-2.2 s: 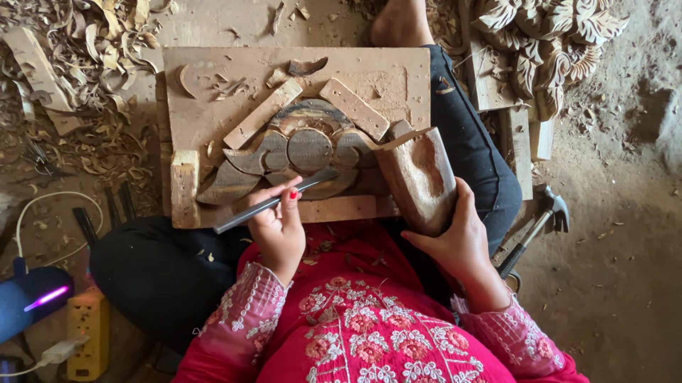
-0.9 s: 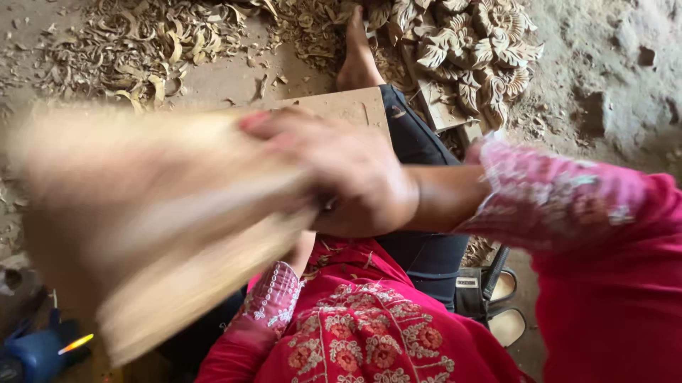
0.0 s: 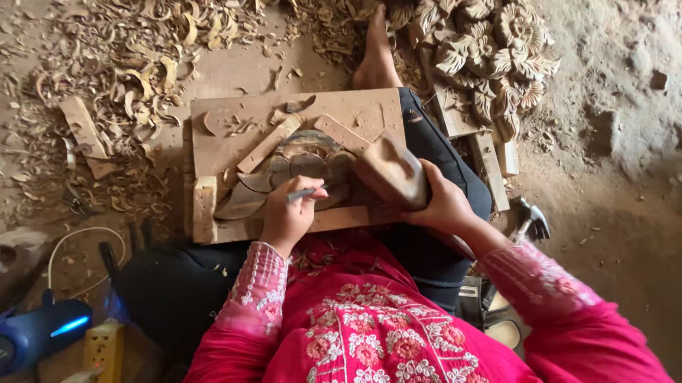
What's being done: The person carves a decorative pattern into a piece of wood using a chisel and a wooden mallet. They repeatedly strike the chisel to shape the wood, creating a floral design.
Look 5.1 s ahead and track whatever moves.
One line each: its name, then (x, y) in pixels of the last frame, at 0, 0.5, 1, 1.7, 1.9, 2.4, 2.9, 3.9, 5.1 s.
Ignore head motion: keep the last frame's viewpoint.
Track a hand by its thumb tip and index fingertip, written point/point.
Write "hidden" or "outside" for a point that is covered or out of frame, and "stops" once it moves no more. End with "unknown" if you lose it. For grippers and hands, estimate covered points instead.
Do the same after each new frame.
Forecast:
metal chisel: (307, 193) (303, 192) (283, 176) (351, 242) (335, 224) (340, 224) (355, 220) (339, 157) (322, 207)
wooden mallet: (396, 176) (397, 171) (398, 170) (397, 167) (397, 168) (398, 168) (426, 207) (392, 242) (435, 222)
left hand: (317, 188)/(318, 184) (317, 178)/(316, 179) (303, 166)/(301, 169) (352, 231)/(349, 226) (350, 218)/(343, 213) (353, 214)/(345, 209) (354, 216)/(357, 207) (346, 165)/(344, 156) (331, 196)/(329, 193)
right hand: (402, 214)/(419, 154) (402, 212)/(423, 154) (403, 213)/(422, 155) (403, 211)/(423, 154) (404, 212)/(423, 155) (406, 214)/(423, 157) (430, 261)/(456, 198) (419, 295)/(421, 230) (434, 263)/(465, 206)

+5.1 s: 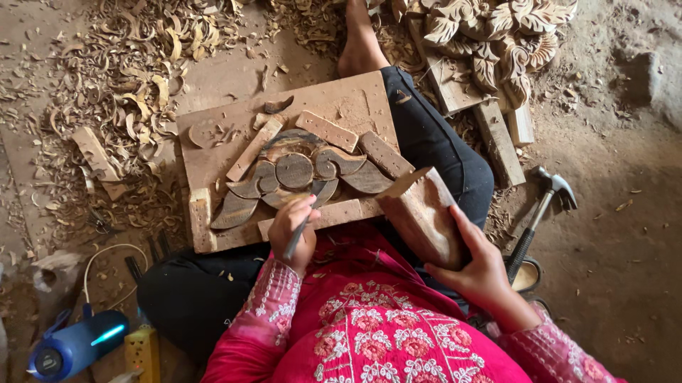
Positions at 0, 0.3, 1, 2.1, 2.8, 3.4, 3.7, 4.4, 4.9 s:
metal chisel: (304, 220) (314, 214) (318, 196) (285, 149) (323, 150) (334, 158) (335, 164) (329, 164) (209, 211)
wooden mallet: (425, 221) (426, 194) (401, 180) (386, 211) (431, 135) (491, 89) (495, 83) (493, 111) (490, 184)
left hand: (313, 206)/(308, 206) (319, 204)/(321, 199) (324, 189)/(320, 182) (308, 163)/(303, 166) (327, 168)/(324, 164) (335, 171)/(328, 168) (337, 173)/(330, 163) (327, 177)/(325, 171) (247, 211)/(248, 207)
right hand: (429, 264)/(456, 201) (406, 239)/(434, 188) (405, 228)/(425, 158) (393, 257)/(414, 195) (413, 203)/(456, 137) (456, 155)/(539, 77) (439, 134)/(457, 87) (474, 174)/(535, 107) (469, 226)/(524, 185)

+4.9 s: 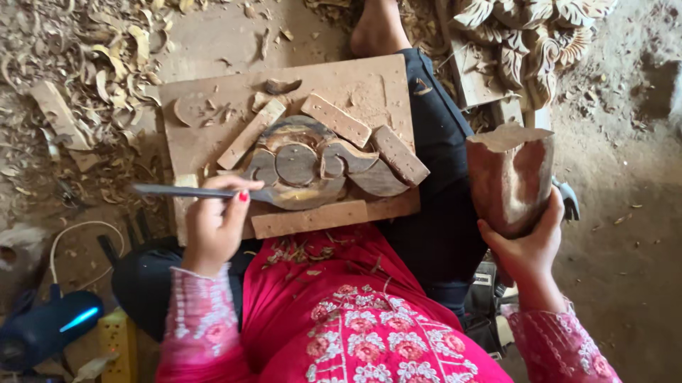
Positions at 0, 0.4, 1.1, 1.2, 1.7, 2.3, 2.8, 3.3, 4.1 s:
metal chisel: (205, 193) (238, 170) (386, 204) (383, 204) (379, 206) (374, 205) (279, 154) (272, 184) (316, 204)
wooden mallet: (510, 183) (518, 185) (521, 183) (521, 186) (512, 292) (448, 260) (492, 230) (440, 224) (329, 369)
left hand: (248, 194)/(250, 190) (294, 142)/(294, 138) (411, 227)/(402, 213) (408, 226)/(398, 213) (398, 231)/(386, 214) (394, 228)/(381, 211) (302, 177)/(309, 175) (289, 175)/(281, 173) (326, 185)/(318, 192)
right hand: (482, 224)/(546, 188) (486, 220)/(555, 186) (489, 218)/(562, 181) (491, 225)/(569, 180) (454, 304)/(494, 271) (461, 303)/(490, 274) (461, 279)/(532, 214) (429, 274)/(479, 214) (367, 382)/outside

